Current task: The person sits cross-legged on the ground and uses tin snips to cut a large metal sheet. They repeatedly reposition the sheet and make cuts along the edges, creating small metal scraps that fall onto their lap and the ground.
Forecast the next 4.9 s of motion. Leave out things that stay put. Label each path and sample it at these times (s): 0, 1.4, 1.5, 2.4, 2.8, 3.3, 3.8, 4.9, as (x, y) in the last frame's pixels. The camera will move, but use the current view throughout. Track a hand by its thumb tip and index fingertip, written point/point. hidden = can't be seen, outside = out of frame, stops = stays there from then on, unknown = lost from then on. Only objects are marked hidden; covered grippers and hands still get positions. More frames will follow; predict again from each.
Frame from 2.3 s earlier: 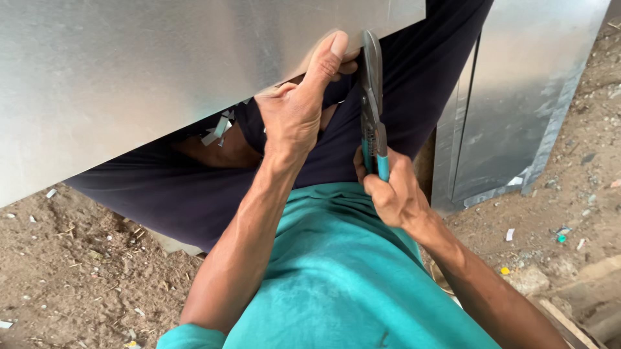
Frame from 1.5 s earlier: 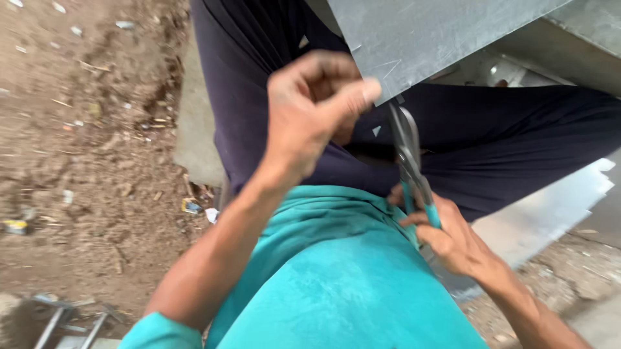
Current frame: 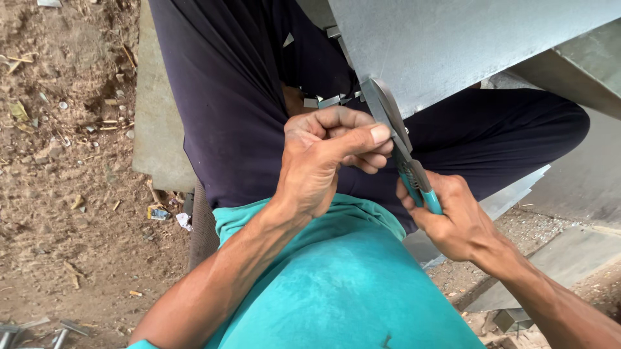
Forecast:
tin snips with teal handles: (402, 150) (462, 165) (460, 164) (453, 166) (440, 163) (435, 187) (431, 178) (453, 139)
galvanized metal sheet: (456, 34) outside outside outside (406, 2) outside outside outside
left hand: (379, 127)/(379, 129) (502, 134)/(493, 121) (500, 134)/(492, 120) (500, 132)/(488, 122) (512, 138)/(498, 125) (447, 129)/(452, 88) (429, 94)/(425, 100) (443, 119)/(420, 88)
right hand: (418, 209)/(405, 199) (430, 217)/(425, 182) (427, 216)/(419, 194) (433, 227)/(420, 185) (421, 215)/(409, 204) (425, 239)/(411, 211) (427, 234)/(411, 207) (470, 196)/(464, 181)

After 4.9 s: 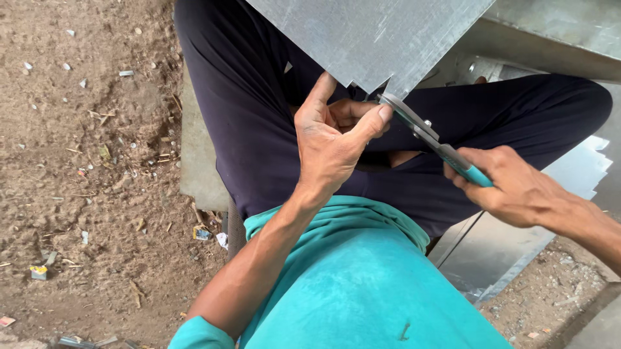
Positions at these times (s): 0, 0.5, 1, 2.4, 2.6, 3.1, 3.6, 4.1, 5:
tin snips with teal handles: (432, 141) (401, 191) (399, 166) (434, 165) (427, 163) (401, 146) (365, 97) (421, 113) (448, 164)
galvanized metal sheet: (374, 29) outside hidden (537, 206) stops
galvanized metal sheet: hidden hidden hidden outside outside outside outside outside (504, 53)
left hand: (384, 115)/(362, 97) (514, 114)/(500, 85) unknown
right hand: (462, 191)/(456, 179) (412, 239)/(406, 234) (399, 225)/(390, 221) (409, 210)/(396, 203) (408, 212)/(399, 204) (426, 200)/(402, 178) (413, 137)/(383, 124) (458, 155)/(455, 153) (458, 218)/(439, 197)

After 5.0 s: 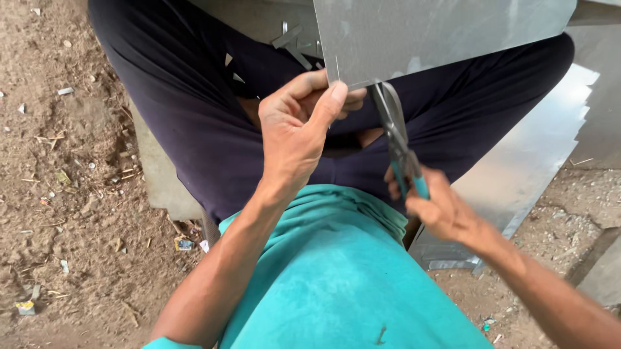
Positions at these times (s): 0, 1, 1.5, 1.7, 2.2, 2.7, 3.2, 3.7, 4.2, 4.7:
tin snips with teal handles: (400, 145) (414, 156) (412, 140) (409, 135) (366, 132) (316, 112) (330, 111) (401, 127) (403, 134) (407, 126)
galvanized metal sheet: (437, 29) outside (282, 18) (279, 19) (295, 13) (260, 12) (262, 15) outside outside outside
left hand: (336, 91)/(344, 78) (402, 67)/(386, 88) (411, 77)/(403, 67) (417, 71)/(406, 62) (262, 66)/(235, 43) (242, 79)/(201, 23) (236, 80)/(232, 36) (244, 51)/(245, 43) (395, 82)/(382, 77) (395, 70)/(382, 43)
right hand: (411, 203)/(394, 179) (399, 212)/(386, 187) (399, 198)/(387, 185) (393, 194)/(383, 189) (390, 198)/(370, 169) (343, 176)/(313, 133) (355, 163)/(348, 157) (393, 181)/(381, 180) (381, 192)/(371, 154) (403, 173)/(401, 169)

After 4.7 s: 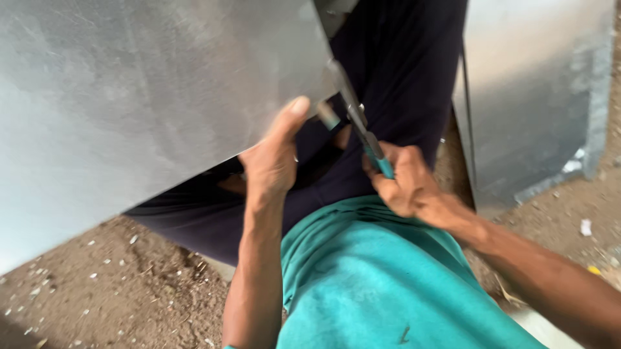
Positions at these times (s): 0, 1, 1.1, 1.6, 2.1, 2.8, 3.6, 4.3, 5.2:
tin snips with teal handles: (361, 124) (364, 132) (364, 137) (346, 129) (249, 165) (311, 145) (335, 138) (340, 129) (339, 143)
galvanized metal sheet: (146, 87) (103, 126) (88, 125) (97, 47) (105, 110) (145, 134) (190, 125) (197, 123) (145, 122)
left hand: (292, 107)/(275, 85) (284, 127)/(277, 113) (192, 132)/(209, 112) (35, 199)/(59, 172) (121, 188)/(132, 177) (153, 160)/(192, 177) (283, 111)/(284, 98) (287, 118)/(291, 105) (189, 150)/(176, 146)
right hand: (381, 170)/(379, 166) (388, 184)/(378, 180) (388, 188)/(378, 181) (365, 184)/(356, 182) (282, 212)/(270, 195) (344, 190)/(329, 173) (342, 206)/(321, 163) (336, 192)/(325, 178) (361, 181)/(358, 176)

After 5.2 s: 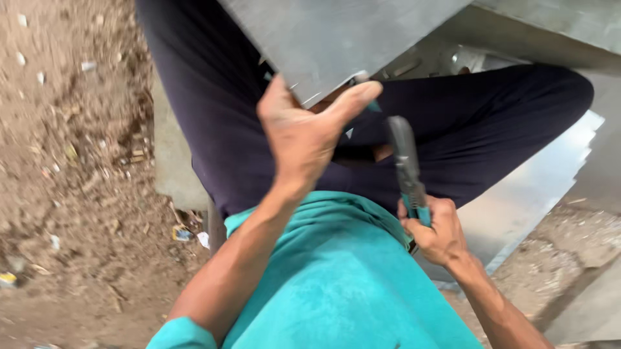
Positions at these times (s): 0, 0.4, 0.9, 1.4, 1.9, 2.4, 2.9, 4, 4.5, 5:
tin snips with teal handles: (408, 174) (385, 142) (388, 121) (382, 142) (399, 141) (423, 186) (426, 191) (431, 184) (428, 195) (430, 200)
galvanized metal sheet: (340, 34) (364, 32) (391, 27) (387, 40) (404, 47) (376, 32) outside (377, 56) (371, 69) (416, 79)
left hand: (356, 92)/(333, 76) (299, 94)/(280, 47) (299, 100)/(278, 53) (337, 96)/(322, 56) (353, 106)/(348, 71) (360, 126)/(358, 83) (376, 132)/(384, 109) (452, 144)/(445, 136) (445, 143)/(439, 134) (425, 118)/(412, 108)
right hand: (407, 216)/(402, 210) (409, 204)/(384, 169) (414, 181)/(400, 168) (382, 211)/(366, 171) (396, 201)/(388, 188) (416, 235)/(407, 226) (416, 236)/(405, 226) (403, 229)/(394, 226) (408, 242)/(398, 222) (408, 246)/(397, 229)

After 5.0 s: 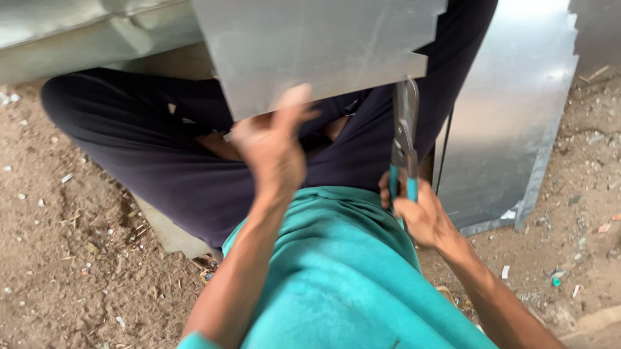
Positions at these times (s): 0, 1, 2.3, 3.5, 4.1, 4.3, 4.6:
tin snips with teal handles: (404, 147) (345, 167) (355, 129) (284, 125) (269, 121) (289, 116) (342, 107)
galvanized metal sheet: (315, 44) (362, 29) (514, 113) stops
galvanized metal sheet with white stain: hidden hidden outside outside (140, 6) outside (145, 47)
left hand: (304, 88)/(296, 83) (247, 85)/(251, 31) outside (113, 114)/(126, 92) (81, 61)/(112, 88) (72, 38)/(132, 86) (239, 67)/(258, 71)
right hand: (398, 204)/(385, 191) (371, 203)/(364, 199) (363, 183)/(351, 181) (306, 185)/(291, 158) (289, 178)/(284, 174) (319, 168)/(313, 160) (342, 183)/(326, 149)

